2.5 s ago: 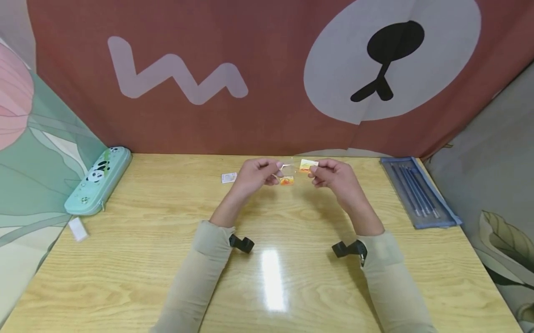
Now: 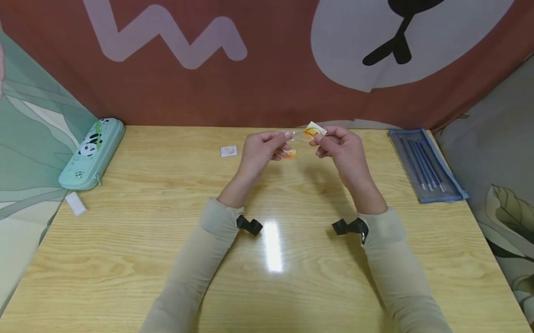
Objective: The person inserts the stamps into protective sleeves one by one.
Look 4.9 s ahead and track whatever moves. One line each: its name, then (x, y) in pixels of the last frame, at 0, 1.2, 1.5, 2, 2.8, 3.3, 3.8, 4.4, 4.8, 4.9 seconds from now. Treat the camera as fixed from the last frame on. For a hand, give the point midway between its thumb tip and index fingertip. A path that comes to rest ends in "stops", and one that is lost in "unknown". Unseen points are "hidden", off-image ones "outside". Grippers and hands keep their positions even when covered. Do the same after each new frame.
yellow and orange stamp: (315, 131) (311, 142) (310, 144) (314, 143) stops
left hand: (293, 136) (293, 139) (295, 139) (298, 140) stops
right hand: (319, 135) (314, 144) (314, 147) (316, 142) stops

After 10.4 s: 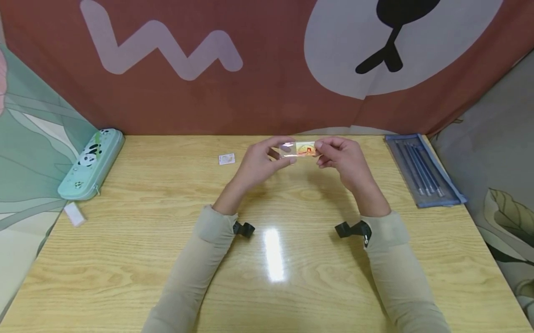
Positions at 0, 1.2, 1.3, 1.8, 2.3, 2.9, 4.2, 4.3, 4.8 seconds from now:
yellow and orange stamp: (306, 149) (297, 152) stops
right hand: (316, 145) (309, 149) stops

